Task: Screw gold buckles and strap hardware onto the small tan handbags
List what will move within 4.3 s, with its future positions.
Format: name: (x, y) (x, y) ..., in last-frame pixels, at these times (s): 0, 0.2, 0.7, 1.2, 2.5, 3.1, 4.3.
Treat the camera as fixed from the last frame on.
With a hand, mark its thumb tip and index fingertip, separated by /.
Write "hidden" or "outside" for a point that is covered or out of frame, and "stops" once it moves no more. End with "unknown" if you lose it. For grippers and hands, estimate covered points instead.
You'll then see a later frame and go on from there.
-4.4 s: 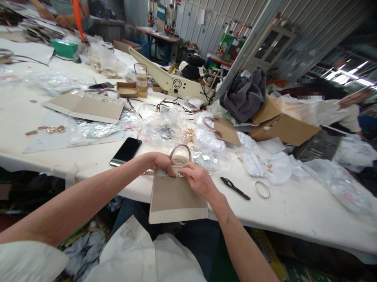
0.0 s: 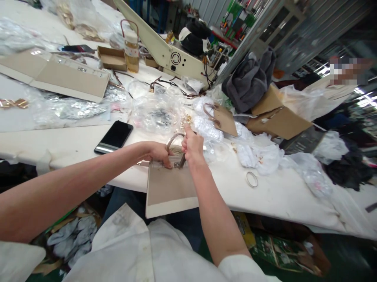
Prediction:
black metal hand tool: (186, 154) (191, 160) (191, 167) (190, 166) (190, 160) (191, 163) hidden
right hand: (187, 119)/(190, 137) (203, 128)/(203, 149) (199, 151)/(195, 171) (207, 152)/(200, 172) (200, 142)/(197, 163) (203, 146)/(197, 167) unknown

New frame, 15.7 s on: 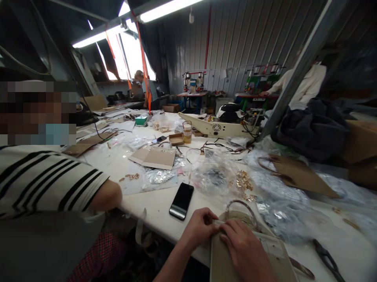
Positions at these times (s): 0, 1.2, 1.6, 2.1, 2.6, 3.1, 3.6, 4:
tan handbag panel with handle: (247, 262) (250, 281) (250, 280) (249, 280) (248, 279) (247, 278) outside outside

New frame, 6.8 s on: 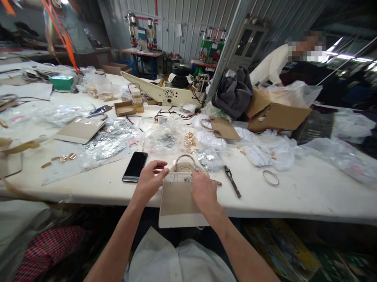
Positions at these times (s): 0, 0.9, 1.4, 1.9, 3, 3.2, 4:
tan handbag panel with handle: (183, 201) (183, 202) (186, 201) (187, 201) (191, 200) stops
left hand: (169, 169)/(167, 166) (175, 169)/(174, 166) (182, 174)/(182, 170) (181, 187)/(188, 177) (199, 184)/(204, 173) stops
right hand: (199, 181)/(193, 181) (197, 181)/(193, 178) (194, 183)/(193, 180) (195, 181)/(192, 181) (207, 180)/(203, 177) (207, 180)/(203, 179) (210, 175)/(205, 170)

